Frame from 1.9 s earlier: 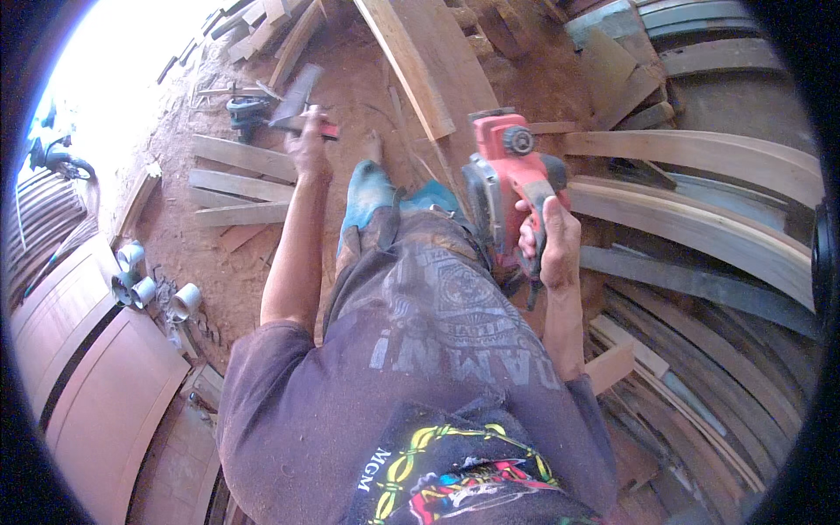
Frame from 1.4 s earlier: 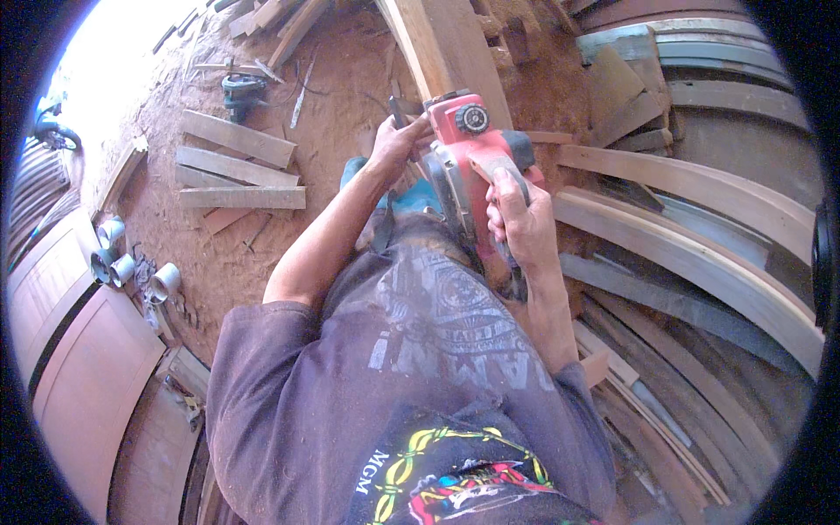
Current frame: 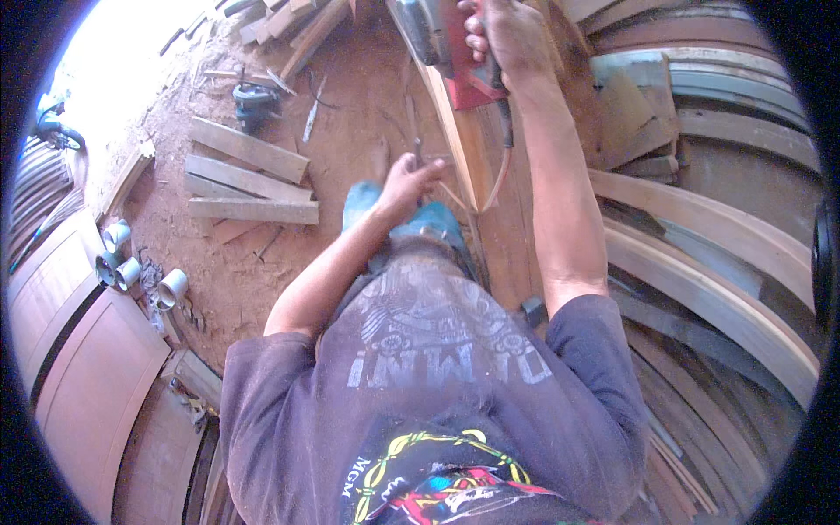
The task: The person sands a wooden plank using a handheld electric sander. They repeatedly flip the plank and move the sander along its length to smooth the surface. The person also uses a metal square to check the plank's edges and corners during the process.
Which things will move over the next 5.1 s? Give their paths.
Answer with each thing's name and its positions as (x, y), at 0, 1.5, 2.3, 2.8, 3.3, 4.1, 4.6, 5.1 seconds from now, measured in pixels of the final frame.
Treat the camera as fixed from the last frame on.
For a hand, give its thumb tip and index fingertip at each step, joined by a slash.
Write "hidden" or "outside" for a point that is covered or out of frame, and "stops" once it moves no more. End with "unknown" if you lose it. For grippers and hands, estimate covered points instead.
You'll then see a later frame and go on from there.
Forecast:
red electric planer: (459, 39) (538, 261) (503, 214) (497, 200) (490, 161) (459, 42) (532, 121) (531, 211)
metal try square: (417, 151) (481, 119) (439, 46) (418, 63) (310, 90) (270, 103) (405, 45) (449, 29)
left hand: (439, 164)/(432, 168) (431, 147)/(431, 137) (418, 72)/(415, 57) (403, 96)/(400, 84) (321, 126)/(315, 119) (288, 147)/(282, 144) (375, 89)/(370, 81) (406, 57)/(407, 46)
right hand: outside/(464, 5) (548, 272)/(527, 264) (514, 224)/(505, 237) (511, 208)/(498, 222) (505, 151)/(498, 180) outside/(455, 13) (600, 119)/(546, 127) (552, 234)/(526, 232)

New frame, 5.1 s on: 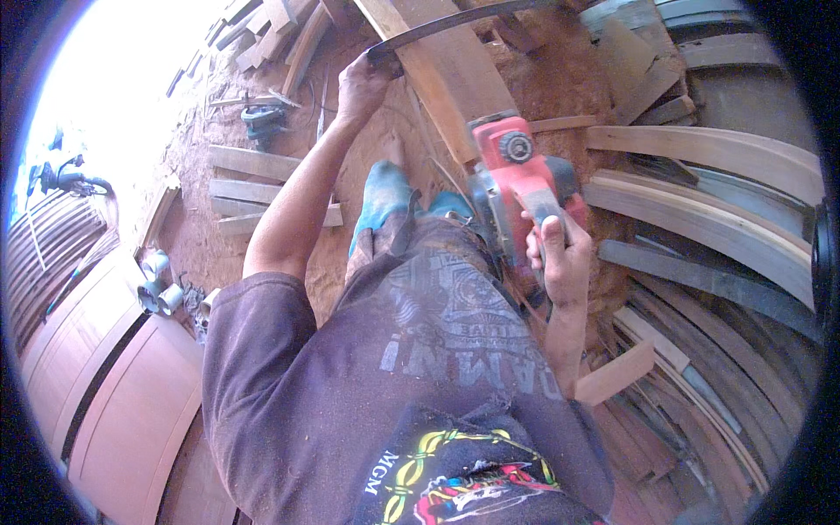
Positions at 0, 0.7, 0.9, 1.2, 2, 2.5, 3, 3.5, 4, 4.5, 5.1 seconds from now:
red electric planer: (525, 197) (466, 122) (455, 97) (446, 78) (453, 95) (452, 86) (477, 131) (470, 143) (456, 127) (453, 118) (447, 106)
metal try square: (427, 29) outside outside outside outside outside (243, 32) (365, 79) (392, 90) (414, 114) (424, 141)
long wooden plank: (423, 72) (423, 72) (423, 72) (423, 72) (423, 72) (423, 72) (423, 72) (423, 72) (379, 32) (398, 43) (406, 39)
left hand: (392, 64)/(391, 53) outside outside outside outside outside (263, 48)/(256, 49) (382, 76)/(390, 83) (414, 88)/(423, 97) (438, 129)/(441, 126) (443, 150)/(437, 138)
right hand: (546, 217)/(526, 218) (489, 139)/(483, 157) (475, 110)/(471, 131) (465, 88)/(461, 112) (468, 121)/(471, 138) (465, 110)/(467, 129) (510, 144)/(492, 166) (492, 153)/(482, 174) (474, 135)/(471, 163) (468, 117)/(458, 135) (456, 94)/(455, 118)

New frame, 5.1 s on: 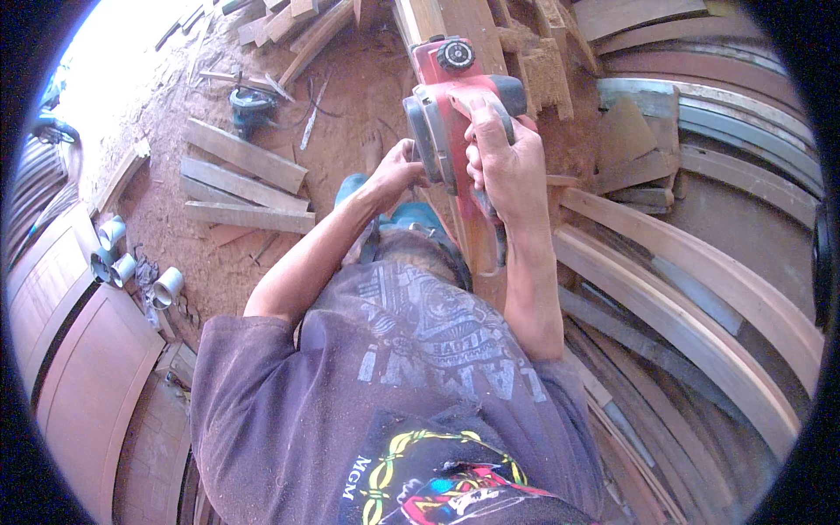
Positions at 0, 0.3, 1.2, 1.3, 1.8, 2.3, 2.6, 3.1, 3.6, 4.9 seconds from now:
red electric planer: (459, 118) (458, 104) (456, 58) (457, 52) outside outside (549, 90) (520, 298) (512, 290) (522, 340)
metal try square: (415, 151) (419, 153) (442, 170) (444, 171) (447, 180) (451, 176) (450, 170) (440, 148) (421, 126) (543, 234)
long wooden plank: (425, 24) (427, 13) (464, 166) (466, 164) (466, 119) (458, 80) (464, 82) (447, 107) (441, 95) (476, 147)
left hand: (436, 165)/(430, 150) (444, 177)/(436, 152) (478, 208)/(438, 171) (478, 213)/(443, 180) (479, 227)/(449, 188) (486, 227)/(452, 186) (483, 217)/(447, 173) (472, 183)/(452, 161) (459, 146)/(446, 143) (473, 271)/(477, 242)
right hand: (476, 105)/(465, 134) (473, 76)/(467, 113) (471, 11)/(451, 38) outside/(453, 30) outside outside (618, 112)/(573, 118) (540, 311)/(523, 318) (527, 303)/(513, 307) (482, 301)/(520, 283)

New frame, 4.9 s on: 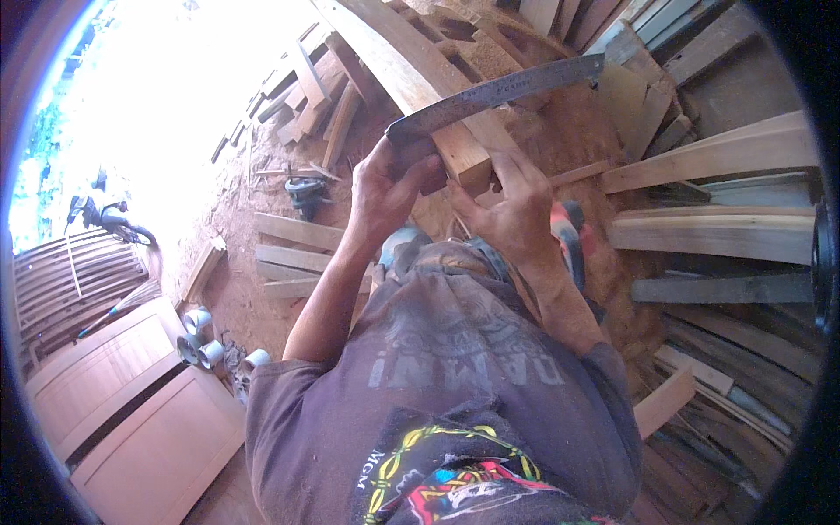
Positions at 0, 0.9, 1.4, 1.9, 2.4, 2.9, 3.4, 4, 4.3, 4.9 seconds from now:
metal try square: (472, 101) (402, 33) (366, 7) outside outside outside (266, 84) (297, 177) (295, 170) (291, 172)
long wooden plank: (404, 85) (410, 90) (407, 93) (417, 79) (429, 59) (418, 66) outside outside outside (324, 4)
left hand: (431, 161)/(424, 137) (370, 87)/(367, 76) (341, 50)/(339, 44) (325, 20)/(325, 18) (313, 21)/(312, 19) (329, 29)/(329, 23) (289, 124)/(285, 121) (314, 206)/(312, 206) (311, 199)/(305, 199) (309, 201)/(303, 200)
right hand: (455, 186)/(481, 152) (457, 202)/(481, 174) (456, 204)/(481, 145) (443, 149)/(495, 84) (453, 101)/(527, 31) (412, 133)/(445, 59) outside outside (239, 33)/outside (204, 56)/outside

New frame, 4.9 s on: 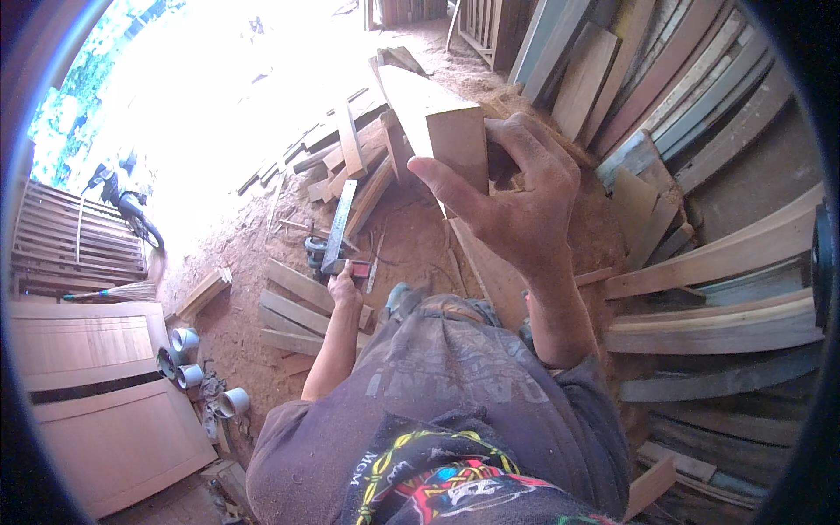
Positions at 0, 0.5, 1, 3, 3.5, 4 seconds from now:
metal try square: (337, 230) (408, 71) (434, 74) (497, 142) (363, 148) (384, 251)
long wooden plank: (430, 115) (433, 125) (449, 141) (434, 126) (452, 191) (454, 204)
left hand: (349, 259)/(342, 256) (368, 121)/(371, 114) (399, 117)/(398, 110) (439, 217)/(434, 184) (360, 220)/(355, 209) (391, 255)/(387, 257)
right hand: (421, 166)/(462, 136) (420, 188)/(465, 159) (440, 205)/(486, 173) (448, 229)/(487, 188) (488, 309)/(508, 278) (504, 313)/(524, 282)

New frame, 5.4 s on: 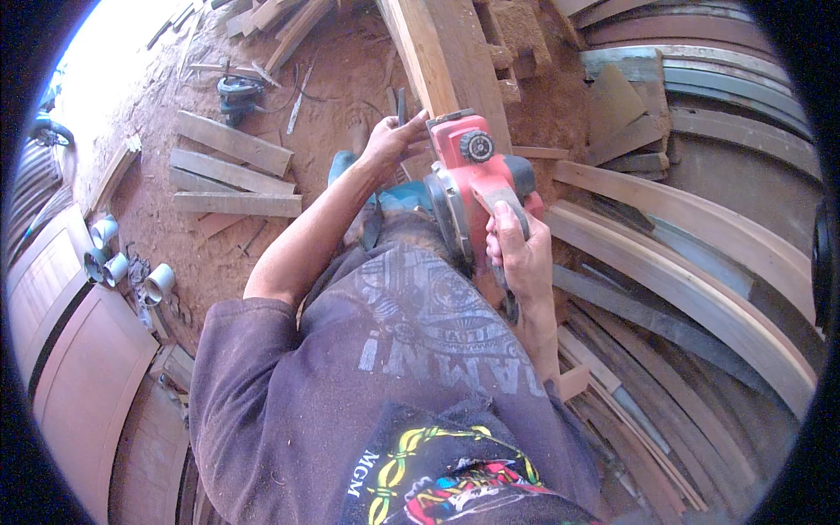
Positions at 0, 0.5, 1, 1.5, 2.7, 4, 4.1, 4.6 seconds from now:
red electric planer: (479, 194) (476, 172) (471, 150) (466, 123) (440, 34) (507, 229) (506, 232) (523, 248)
metal try square: (400, 105) (405, 108) (409, 111) (412, 122) (371, 122) (244, 21) (272, 8) (442, 34)
long wooden plank: (420, 55) (420, 47) (421, 34) (419, 14) (481, 109) (481, 109) (481, 109) (466, 99)
left hand: (424, 111)/(422, 122) (427, 119)/(423, 128) (425, 122)/(419, 130) (430, 136)/(435, 137) (392, 131)/(389, 142) (247, 82)/(253, 76) (270, 80)/(269, 74) (392, 75)/(390, 61)
right hand: (500, 204)/(489, 229) (495, 184)/(486, 212) (491, 159)/(480, 190) (488, 124)/(475, 160) outside/(444, 22) (522, 240)/(508, 250) (518, 241)/(504, 250) (451, 194)/(491, 172)

